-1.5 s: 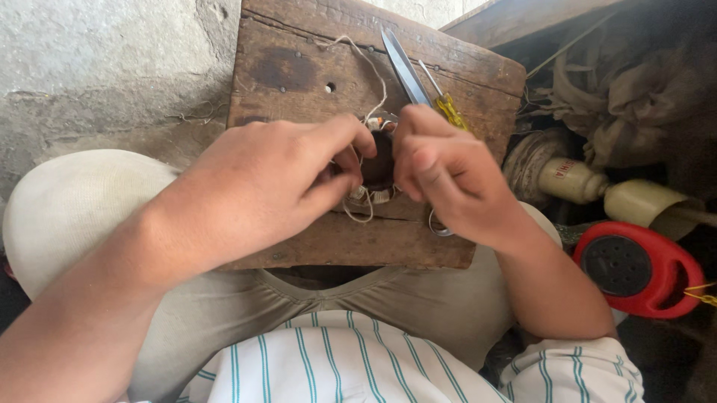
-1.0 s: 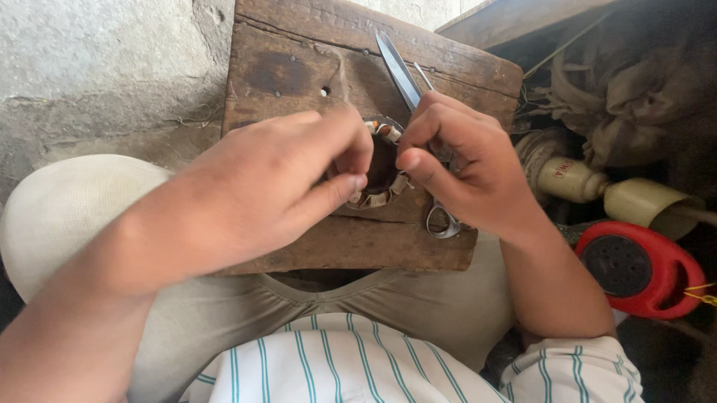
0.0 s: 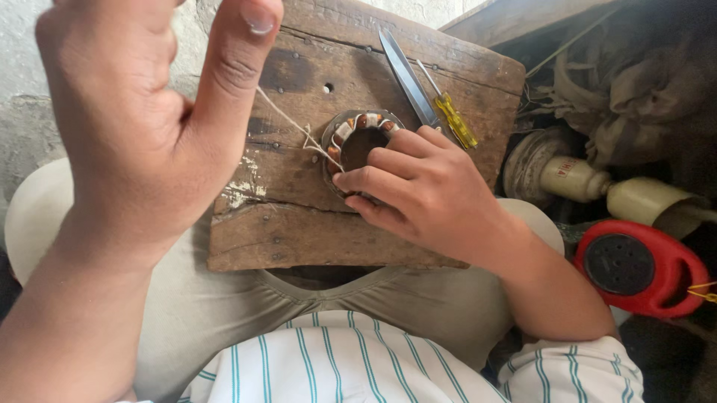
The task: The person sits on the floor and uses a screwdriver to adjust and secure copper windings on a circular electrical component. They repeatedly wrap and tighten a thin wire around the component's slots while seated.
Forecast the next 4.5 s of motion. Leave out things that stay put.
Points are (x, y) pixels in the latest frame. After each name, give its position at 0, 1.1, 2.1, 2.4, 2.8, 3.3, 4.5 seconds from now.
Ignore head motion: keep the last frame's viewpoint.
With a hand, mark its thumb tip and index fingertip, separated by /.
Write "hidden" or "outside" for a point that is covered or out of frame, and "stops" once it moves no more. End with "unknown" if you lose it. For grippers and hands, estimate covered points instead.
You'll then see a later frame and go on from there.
white string: (294, 123) (314, 115) (357, 76) (351, 56) (347, 59) stops
left hand: (312, 94)/(299, 82) (318, 51)/(272, 41) (341, 108)/(346, 54) (341, 126)/(346, 77) (322, 137)/(332, 123) stops
right hand: (350, 203)/(346, 183) (362, 201)/(367, 185) (328, 196)/(358, 192) (367, 181)/(372, 162) (365, 189)/(354, 183) (359, 185)/(355, 172) (354, 201)/(342, 188)

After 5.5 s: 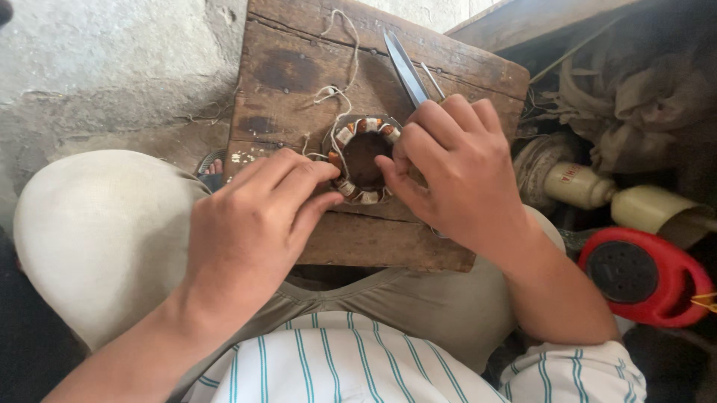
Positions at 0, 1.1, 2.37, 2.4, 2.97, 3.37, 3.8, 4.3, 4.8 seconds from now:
white string: (345, 90) (342, 98) (333, 104) (333, 103) (340, 106) (347, 121) (359, 234) (413, 143) (410, 90)
circular stator with copper windings: (366, 160) (369, 160) (367, 160) (367, 161) (365, 158) (371, 162) (373, 153) (399, 174) (387, 159)
left hand: (334, 200)/(328, 178) (340, 202)/(333, 189) (350, 227)/(326, 231) (351, 223)/(322, 225) (345, 223)/(337, 216) (352, 227)/(333, 224) (284, 341)/(298, 277) (366, 48)/(357, 17) (364, 136)/(359, 113)
right hand: (386, 160)/(404, 159) (378, 171)/(387, 160) (379, 178)/(373, 162) (378, 179)/(371, 164) (374, 176)/(354, 156) (391, 176)/(388, 161) (361, 225)/(350, 183) (500, 78)/(501, 40) (380, 203)/(364, 184)

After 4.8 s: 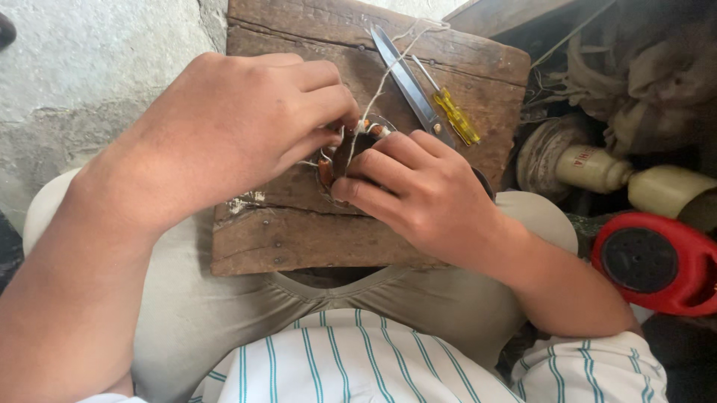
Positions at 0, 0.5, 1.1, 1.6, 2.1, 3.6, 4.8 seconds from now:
white string: (381, 85) (377, 86) (393, 90) (372, 108) (382, 141) (388, 94) (389, 97)
circular stator with copper windings: (356, 157) (337, 157) (335, 168) (333, 169) (338, 170) (336, 148) (329, 159)
left hand: (338, 134)/(331, 112) (334, 140)/(335, 113) (340, 141)/(332, 115) (337, 139)/(331, 115) (355, 144)/(340, 124) (329, 98)/(339, 88) (335, 95)/(345, 80)
right hand: (360, 201)/(341, 183) (345, 190)/(339, 175) (349, 177)/(352, 162) (335, 184)/(358, 176) (645, 91)/(513, 23) (308, 182)/(334, 179) (340, 174)/(317, 150)

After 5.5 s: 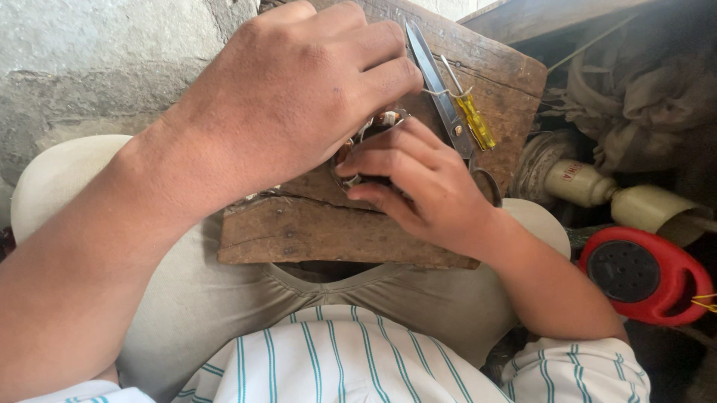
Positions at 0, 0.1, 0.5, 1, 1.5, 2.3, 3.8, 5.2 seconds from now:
white string: (431, 93) (433, 93) (431, 90) (428, 91) (423, 90) (418, 92) (400, 94) (399, 81)
left hand: (379, 87)/(394, 75) (382, 85)/(397, 72) (381, 87)/(394, 71) (378, 104)/(383, 92) (366, 109)/(372, 94) (369, 109)/(383, 88) unknown
right hand: (351, 191)/(354, 169) (349, 189)/(350, 173) (365, 175)/(362, 154) (374, 168)/(360, 153) (352, 178)/(343, 153) (342, 198)/(351, 181) (441, 102)/(462, 85) (372, 163)/(365, 153)

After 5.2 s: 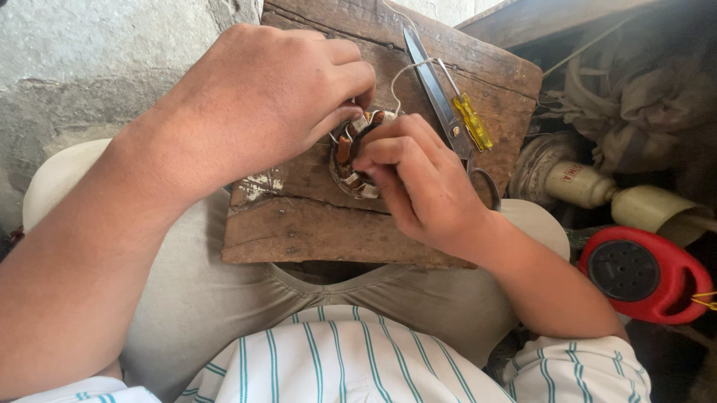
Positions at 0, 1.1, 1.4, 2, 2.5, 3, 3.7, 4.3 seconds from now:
white string: (394, 85) (387, 86) (391, 85) (369, 139) (365, 152) (362, 154) (360, 154) (339, 181)
circular stator with copper windings: (367, 153) (363, 146) (364, 147) (370, 155) (380, 156) stops
left hand: (360, 107)/(349, 90) (353, 105)/(342, 88) (349, 101)/(342, 86) (338, 187)/(332, 177) (338, 184)/(327, 181) (332, 189)/(326, 173) (351, 205)/(328, 178) (352, 225)/(314, 178)
right hand: (370, 165)/(362, 154) (355, 193)/(321, 143) (354, 186)/(325, 138) (402, 127)/(396, 111) (387, 143)/(380, 117) (382, 146)/(372, 119) (388, 138)/(376, 118) (362, 173)/(358, 152)

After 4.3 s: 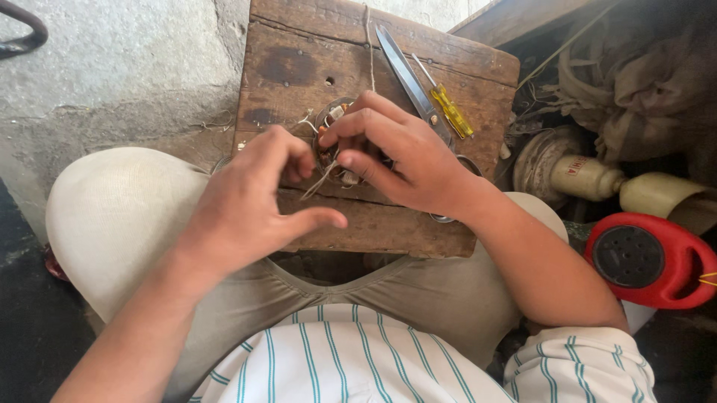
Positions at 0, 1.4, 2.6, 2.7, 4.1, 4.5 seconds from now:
white string: (325, 175) (408, 98) (391, 82) (389, 82) (398, 95) (388, 85)
circular stator with copper windings: (350, 143) (359, 144) (326, 138) (326, 136) (340, 135) (331, 134)
left hand: (336, 214)/(301, 172) (359, 81)/(369, 102) (349, 115)/(338, 93) stops
right hand: (339, 162)/(335, 142) (555, 4)/outside (343, 175)/(345, 149) (335, 186)/(339, 154) outside (342, 182)/(340, 163)

